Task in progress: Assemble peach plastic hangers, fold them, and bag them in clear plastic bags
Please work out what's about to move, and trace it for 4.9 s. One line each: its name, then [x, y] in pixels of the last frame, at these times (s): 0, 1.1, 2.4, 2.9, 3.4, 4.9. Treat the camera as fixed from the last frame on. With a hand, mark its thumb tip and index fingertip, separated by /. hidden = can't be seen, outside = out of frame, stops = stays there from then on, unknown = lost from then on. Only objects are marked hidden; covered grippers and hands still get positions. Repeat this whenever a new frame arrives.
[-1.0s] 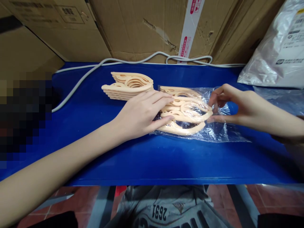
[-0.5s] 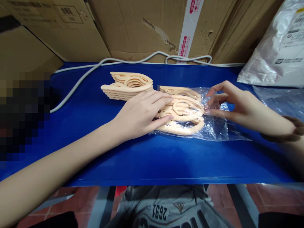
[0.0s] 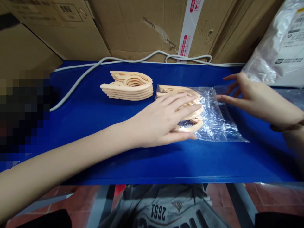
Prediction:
clear plastic bag of peach hangers: [195, 114] [181, 106] [174, 72] [176, 70] stops
clear plastic bag: [291, 97] [291, 97] [291, 97] [291, 97] [295, 113] [189, 124]
left hand: [193, 136]/[200, 107] [206, 125]/[202, 125] [186, 83]/[188, 84] [187, 80]/[191, 81] [187, 104]/[193, 88] [155, 151]/[158, 100]
right hand: [214, 97]/[221, 82] [201, 109]/[196, 79] [174, 54]/[179, 59] [202, 55]/[201, 55] [281, 114]/[274, 99] [204, 137]/[188, 120]

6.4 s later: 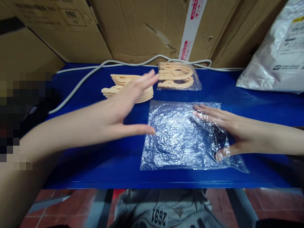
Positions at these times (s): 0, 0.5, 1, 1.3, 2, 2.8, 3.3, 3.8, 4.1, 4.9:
clear plastic bag: [188, 136] [188, 135] [187, 137] [186, 135] [185, 143] [185, 143] [185, 143] [183, 135] stops
peach folding hanger: [126, 81] [131, 84] [136, 77] [177, 97] [188, 114] [187, 115] [209, 116] [227, 116] [198, 118] [176, 116]
left hand: [155, 132]/[158, 75] [133, 91]/[128, 67] [138, 90]/[137, 65] [174, 110]/[177, 78] [178, 128]/[186, 94] [180, 131]/[183, 95] [157, 114]/[157, 107] [143, 118]/[142, 116] [145, 121]/[142, 118] [152, 127]/[135, 123]
right hand: [216, 156]/[194, 113] [215, 155]/[195, 115] [213, 158]/[191, 117] [217, 121]/[211, 126] [211, 116]/[217, 103] [197, 137]/[199, 102] unknown

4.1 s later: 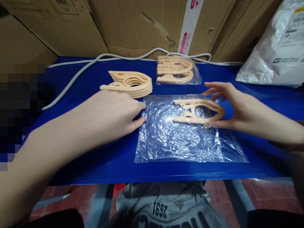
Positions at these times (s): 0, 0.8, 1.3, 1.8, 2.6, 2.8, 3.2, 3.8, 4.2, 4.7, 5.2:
clear plastic bag: [185, 129] [183, 129] [183, 128] [183, 128] [192, 123] stops
peach folding hanger: [198, 111] [175, 111] [171, 109] [169, 108] [175, 105] stops
left hand: [144, 116]/[141, 113] [151, 122]/[134, 118] [153, 119]/[132, 120] [153, 120]/[133, 120] [164, 116]/[154, 98] [164, 117]/[157, 96] [167, 117]/[157, 96] [166, 114]/[157, 97] [165, 114]/[159, 96] [128, 85]/[124, 59] [123, 93]/[121, 63]
right hand: [204, 124]/[203, 85] [198, 117]/[193, 87] [194, 113]/[191, 89] [192, 118]/[189, 93] [202, 109]/[198, 85] [201, 110]/[198, 86] [198, 111]/[195, 88] [197, 108]/[194, 90] [198, 108]/[194, 90] [209, 99]/[204, 90] [217, 94]/[212, 84]

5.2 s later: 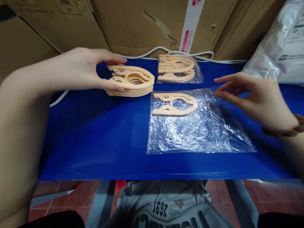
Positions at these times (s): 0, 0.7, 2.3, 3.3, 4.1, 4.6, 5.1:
peach folding hanger: [131, 77] [189, 107] hidden [193, 130] [179, 130] stops
left hand: [124, 91]/[123, 62] [178, 123]/[187, 85] [162, 124]/[160, 113] [171, 143]/[167, 112] [171, 144]/[168, 113] [167, 144]/[167, 114] [168, 144]/[167, 114]
right hand: [219, 93]/[214, 82] [213, 109]/[209, 87] unknown

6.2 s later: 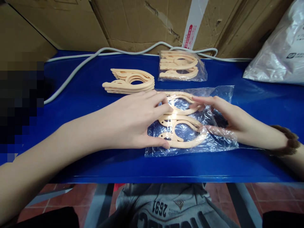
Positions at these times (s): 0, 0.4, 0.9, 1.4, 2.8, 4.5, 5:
clear plastic bag: [196, 122] [196, 122] [196, 122] [196, 123] [197, 129] [197, 129] [195, 124]
peach folding hanger: [130, 79] [130, 79] [130, 79] [131, 78] [197, 108] [203, 106] [207, 106]
left hand: [170, 144]/[169, 116] [170, 143]/[169, 116] [170, 143]/[170, 114] [130, 89]/[126, 60] [183, 123]/[211, 78] [189, 123]/[203, 85] [151, 93]/[150, 93]
right hand: [202, 129]/[190, 97] [203, 129]/[190, 98] [203, 130]/[190, 98] [217, 96]/[209, 85] [227, 110]/[224, 87] [206, 128]/[214, 76] unknown

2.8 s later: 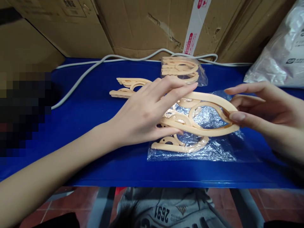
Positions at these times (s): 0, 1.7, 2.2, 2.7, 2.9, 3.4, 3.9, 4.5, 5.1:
clear plastic bag: [198, 135] [198, 135] [196, 129] [197, 128] [197, 129] [196, 128] stops
peach folding hanger: [197, 114] [204, 113] [207, 112] [210, 111] [211, 111] [200, 110] [183, 107] [181, 107] [179, 107]
left hand: [184, 128]/[211, 87] [190, 128]/[203, 92] [153, 98]/[152, 98] [151, 98]/[152, 100] [151, 98]/[151, 100] [152, 98]/[151, 99] [151, 99]/[152, 101] [153, 98]/[153, 101] [159, 97]/[163, 97]
right hand: [227, 116]/[223, 94] [206, 133]/[213, 85] unknown

